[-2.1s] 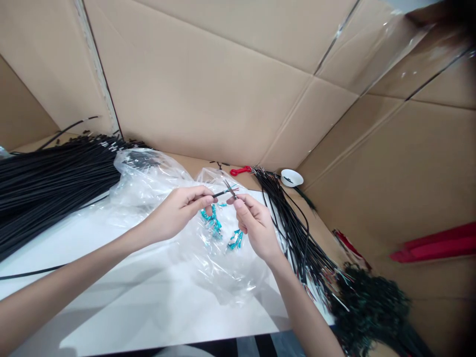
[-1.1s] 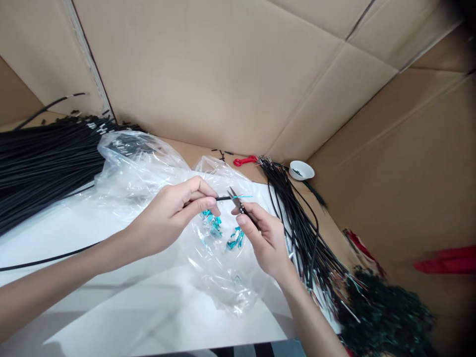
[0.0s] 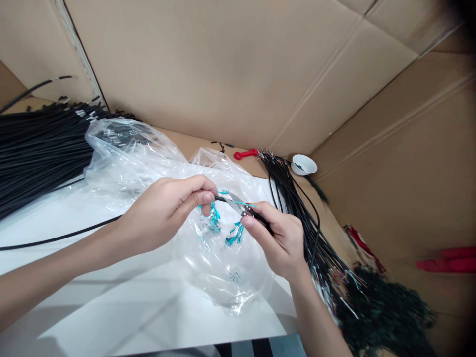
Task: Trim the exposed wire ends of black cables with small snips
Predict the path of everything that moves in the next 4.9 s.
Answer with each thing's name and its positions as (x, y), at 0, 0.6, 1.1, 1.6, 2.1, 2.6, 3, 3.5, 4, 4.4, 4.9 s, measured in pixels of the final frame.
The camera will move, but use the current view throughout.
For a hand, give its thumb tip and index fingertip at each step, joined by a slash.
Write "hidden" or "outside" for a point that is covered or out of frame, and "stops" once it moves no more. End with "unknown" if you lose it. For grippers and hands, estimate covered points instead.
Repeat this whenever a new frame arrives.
black cable with exposed wire ends: (97, 225) (101, 210) (98, 208) (36, 218) outside outside outside outside outside outside (2, 225)
small black snips: (248, 210) (247, 221) (248, 227) (241, 245) (226, 249) (270, 254) (267, 178) (251, 184) (235, 190) (237, 195) (236, 196)
left hand: (212, 192)/(210, 206) (214, 208)/(206, 222) (206, 218)/(209, 228) (190, 236)/(196, 246) (182, 236)/(182, 244) (188, 223)/(186, 232) (192, 193)/(191, 209) (195, 191)/(190, 209) (197, 194)/(195, 211) (200, 195)/(198, 213) (199, 191)/(201, 209)
right hand: (241, 220)/(243, 226) (242, 229)/(239, 229) (241, 236)/(238, 236) (238, 266)/(240, 254) (215, 276)/(219, 257) (265, 267)/(263, 260) (269, 188)/(252, 176) (251, 195)/(235, 186) (235, 201)/(223, 194) (235, 205)/(226, 200) (234, 206)/(220, 198)

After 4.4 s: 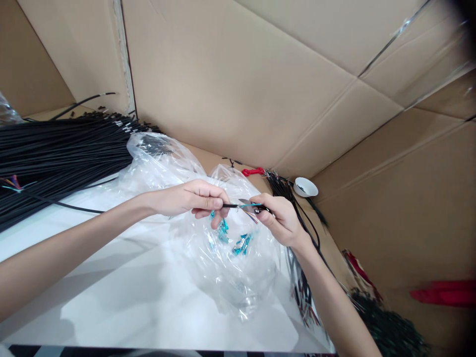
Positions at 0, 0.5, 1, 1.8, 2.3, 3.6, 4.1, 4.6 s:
black cable with exposed wire ends: (97, 211) (96, 211) (111, 206) (117, 209) (120, 211) (120, 204) (127, 204) (152, 198)
small black snips: (257, 208) (254, 209) (264, 213) (261, 204) (256, 210) (263, 215) (300, 199) (297, 198)
left hand: (229, 205)/(225, 220) (228, 202)/(226, 216) (231, 200)/(227, 218) (229, 198)/(230, 201) (227, 196)/(229, 208) (231, 190)/(229, 201) (250, 207)/(248, 198) (268, 223)/(267, 211)
right hand: (257, 216)/(245, 212) (253, 217)/(240, 209) (265, 222)/(257, 222) (267, 210)/(251, 216) (261, 218)/(246, 218) (266, 222)/(250, 224) (273, 192)/(268, 206) (272, 191)/(267, 211)

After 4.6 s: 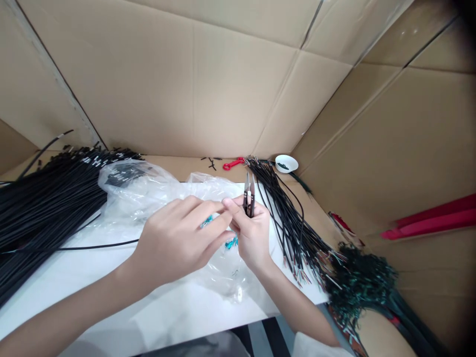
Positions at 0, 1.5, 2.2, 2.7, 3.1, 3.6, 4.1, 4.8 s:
black cable with exposed wire ends: (115, 244) (134, 242) (129, 244) (116, 246) (109, 253) (116, 255) (121, 254) (121, 252)
small black snips: (249, 197) (249, 229) (231, 233) (237, 232) (231, 238) (233, 238) (230, 230) (229, 228)
left hand: (227, 227)/(224, 218) (209, 222)/(206, 226) (212, 220)/(209, 228) (214, 220)/(210, 228) stops
right hand: (225, 199)/(229, 215) (251, 232)/(237, 244) (232, 235)/(224, 251) (239, 234)/(230, 253) (234, 238)/(225, 256) (235, 239)/(225, 255) (235, 235)/(224, 251) (233, 232)/(225, 250)

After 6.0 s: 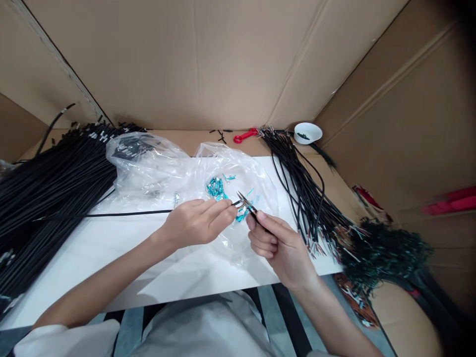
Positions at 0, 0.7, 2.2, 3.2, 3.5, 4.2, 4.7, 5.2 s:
left hand: (229, 212)/(233, 212) (228, 212)/(231, 214) (227, 214)/(233, 213) (227, 212)/(233, 212) (227, 217)/(230, 217) (226, 203)/(224, 204) (224, 212)/(227, 212) (226, 213)/(228, 212)

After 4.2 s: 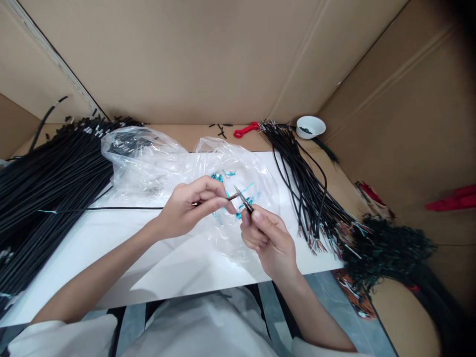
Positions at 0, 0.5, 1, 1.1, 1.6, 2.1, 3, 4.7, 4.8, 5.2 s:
black cable with exposed wire ends: (128, 207) (125, 205) (123, 206) (121, 205) (121, 205) (120, 204) (112, 204) (115, 214) (57, 227) (92, 208)
small black snips: (247, 205) (247, 203) (246, 203) (245, 202) (246, 202) (245, 202) (238, 193) (241, 193) (242, 191) (238, 178)
left hand: (226, 201)/(224, 202) (224, 210)/(227, 210) (226, 211)/(228, 210) (226, 210)/(228, 209) (225, 209)/(229, 207) (223, 204)/(226, 202) (214, 197)/(218, 195) unknown
right hand: (252, 210)/(247, 229) (250, 206)/(260, 227) (249, 204)/(260, 224) (248, 203)/(258, 223) (249, 203)/(258, 223) (250, 203)/(254, 226) (242, 196)/(250, 218) (246, 195)/(246, 216) (245, 194)/(247, 214) (243, 178)/(242, 202)

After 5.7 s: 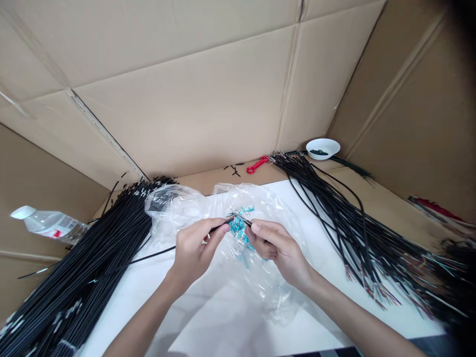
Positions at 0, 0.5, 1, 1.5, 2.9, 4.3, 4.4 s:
black cable with exposed wire ends: (145, 258) (150, 257) (153, 258) (152, 265) (162, 255) (165, 251) (165, 252)
small black snips: (247, 222) (249, 225) (249, 225) (251, 225) (269, 214) (264, 221) (266, 221)
left hand: (226, 227)/(229, 225) (230, 229)/(234, 225) (230, 230)/(235, 225) (223, 229)/(233, 225) (232, 232)/(239, 230) (230, 251)/(238, 248) (229, 250)/(237, 246)
right hand: (251, 222)/(256, 244) (251, 224)/(253, 247) (251, 224)/(255, 246) (254, 226)/(264, 246) (254, 223)/(257, 230) (260, 229)/(259, 241) (260, 231)/(262, 240)

